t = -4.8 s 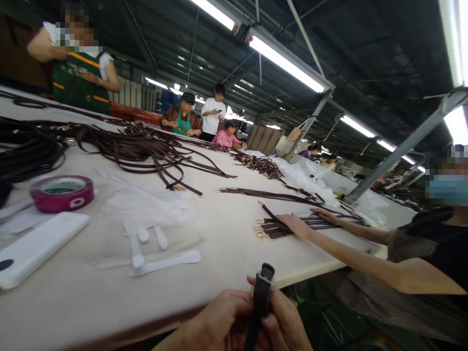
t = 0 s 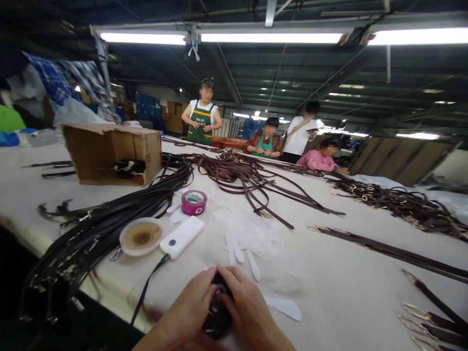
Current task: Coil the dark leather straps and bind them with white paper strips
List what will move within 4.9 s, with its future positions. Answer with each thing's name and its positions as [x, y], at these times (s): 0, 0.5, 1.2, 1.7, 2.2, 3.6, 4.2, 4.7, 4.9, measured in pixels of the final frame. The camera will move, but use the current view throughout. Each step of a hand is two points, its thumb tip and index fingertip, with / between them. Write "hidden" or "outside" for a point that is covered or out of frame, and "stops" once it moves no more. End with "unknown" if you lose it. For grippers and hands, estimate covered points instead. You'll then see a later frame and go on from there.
dark leather strap coil: [218, 308] [218, 316] [226, 308] [223, 298] [229, 297] [231, 299] [226, 305] [220, 302] [222, 298]
white paper strip: [282, 306] [282, 306] [282, 306] [259, 314] [239, 320] [228, 314] [235, 279] [227, 301] [228, 302]
left hand: [214, 285]/[222, 271] [217, 291]/[225, 280] [209, 304]/[219, 273] [210, 290]/[216, 265] [216, 289]/[226, 266] [216, 294]/[224, 275] [214, 288]/[228, 289] [211, 291]/[220, 274] [209, 291]/[219, 276]
right hand: [227, 296]/[214, 270] [227, 283]/[214, 273] [256, 290]/[250, 285] [296, 305]/[292, 311] [244, 322]/[237, 336] [234, 326]/[228, 332] [234, 285]/[227, 293] [233, 297]/[220, 301] [237, 303]/[224, 303]

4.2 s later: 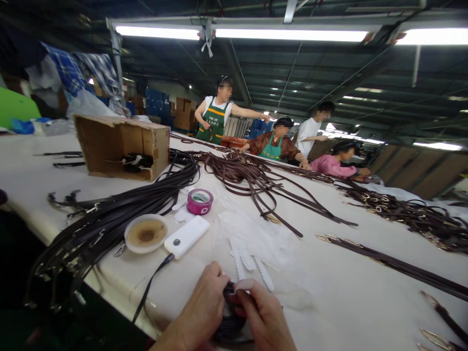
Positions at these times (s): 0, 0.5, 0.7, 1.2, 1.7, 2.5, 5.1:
dark leather strap coil: [231, 314] [226, 310] [228, 306] [227, 303] [233, 303] [233, 298] [254, 307]
white paper strip: [242, 287] [233, 310] [233, 310] [237, 314] [244, 312] [248, 308] [252, 304]
left hand: [219, 293]/[233, 295] [215, 296]/[226, 280] [214, 297]/[226, 282] [219, 298]/[228, 291] [230, 287]/[232, 287] [235, 274]/[237, 290] [242, 289]/[244, 304]
right hand: [240, 293]/[233, 301] [239, 306]/[226, 309] [243, 312]/[230, 311] [233, 309]/[227, 320] [241, 295]/[233, 305] [242, 289]/[236, 300] [267, 306]/[267, 272]

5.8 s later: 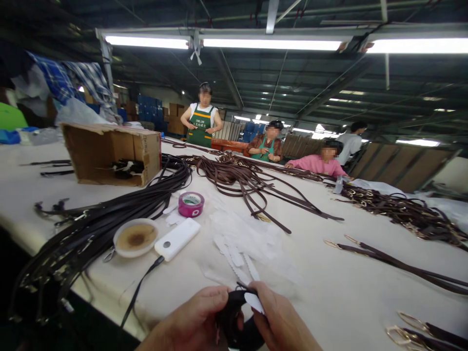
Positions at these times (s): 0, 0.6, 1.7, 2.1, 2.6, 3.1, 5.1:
dark leather strap coil: [241, 318] [240, 331] [229, 278] [227, 277] [229, 276] [233, 283] [248, 293]
white paper strip: [253, 303] [248, 318] [262, 305] [268, 301] [291, 296] [286, 300] hidden
left hand: [232, 294]/[242, 312] [248, 316]/[250, 324] [219, 267]/[224, 273] [217, 268]/[223, 275] [222, 267]/[226, 280] [226, 271]/[233, 286] [247, 301]/[247, 303]
right hand: [260, 313]/[245, 296] [264, 316]/[249, 313] unknown

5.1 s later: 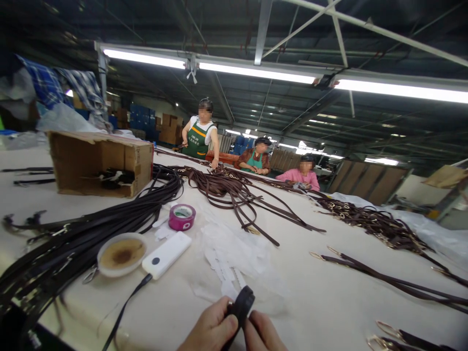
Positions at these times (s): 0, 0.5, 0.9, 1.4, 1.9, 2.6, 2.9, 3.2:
dark leather strap coil: [240, 310] [235, 306] [244, 321] [242, 327] [238, 324] [236, 324] [239, 327] [241, 327]
white paper strip: hidden hidden [248, 330] [250, 342] [248, 343] [248, 342] [248, 340] [253, 343]
left hand: [239, 318]/[239, 321] [236, 316]/[233, 319] outside/[241, 342] outside outside outside/[246, 348] outside outside

